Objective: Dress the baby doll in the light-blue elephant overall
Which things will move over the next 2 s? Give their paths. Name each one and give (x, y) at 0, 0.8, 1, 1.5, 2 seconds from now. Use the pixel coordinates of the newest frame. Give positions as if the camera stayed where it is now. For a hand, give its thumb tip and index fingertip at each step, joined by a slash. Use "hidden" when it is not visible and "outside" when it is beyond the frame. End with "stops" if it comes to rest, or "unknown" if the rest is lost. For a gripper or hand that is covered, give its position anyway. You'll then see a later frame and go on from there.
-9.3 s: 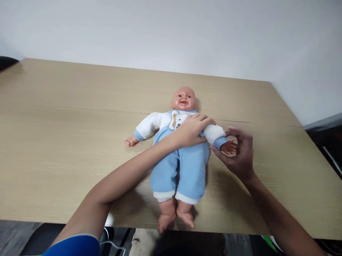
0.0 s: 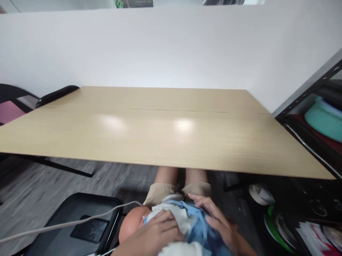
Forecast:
light-blue elephant overall: (202, 231) (206, 234) stops
left hand: outside/(185, 246) (167, 211)/(160, 215) (167, 221)/(162, 221) (157, 228)/(154, 228) (163, 216)/(158, 222)
right hand: (203, 219)/(193, 211) (173, 198)/(172, 197) (175, 198)/(174, 196) (202, 196)/(204, 199) (220, 227)/(223, 231)

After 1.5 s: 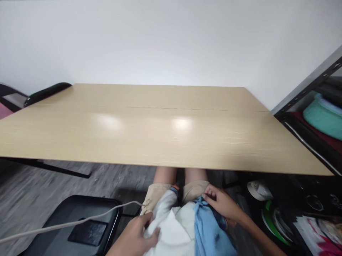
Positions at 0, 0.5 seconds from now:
left hand: (158, 229)/(155, 229) (164, 217)/(158, 223)
right hand: (203, 194)/(205, 198) (220, 225)/(223, 228)

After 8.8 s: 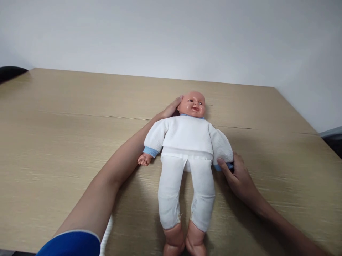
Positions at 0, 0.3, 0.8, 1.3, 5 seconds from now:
baby doll in white top: (187, 153) (188, 152) (187, 150) (189, 150) (188, 167)
left hand: (184, 93)/(196, 105) (183, 94)/(195, 101) (180, 92)/(191, 100) (182, 90)/(189, 101) unknown
right hand: (218, 159)/(219, 157) (220, 158)/(219, 156) (218, 156)/(221, 152) (219, 156)/(221, 151) outside

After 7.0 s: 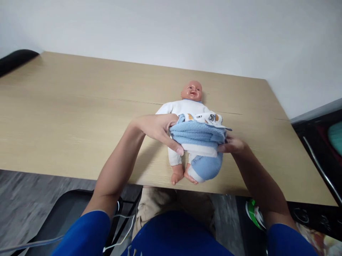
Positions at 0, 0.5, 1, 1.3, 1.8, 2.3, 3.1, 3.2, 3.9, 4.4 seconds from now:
light-blue elephant overall: (199, 142) (192, 154) (188, 153) (189, 143) (188, 156) (184, 161) (187, 149) (187, 149) (193, 156) (193, 157)
left hand: (182, 158)/(175, 139) (188, 164)/(183, 157) (178, 152)/(178, 149) (180, 139)/(179, 136) (177, 153)/(179, 144) (172, 161)/(172, 159) (175, 148)/(176, 145) (174, 148)/(176, 144) (197, 152)/(192, 144) (202, 150)/(199, 147)
right hand: (214, 152)/(200, 140) (190, 163)/(193, 149) (189, 153)/(190, 147) (187, 138)/(190, 131) (188, 152)/(194, 150) (184, 159)/(184, 148) (189, 152)/(192, 150) (189, 153)/(193, 147) (197, 152)/(200, 146) (201, 154)/(205, 152)

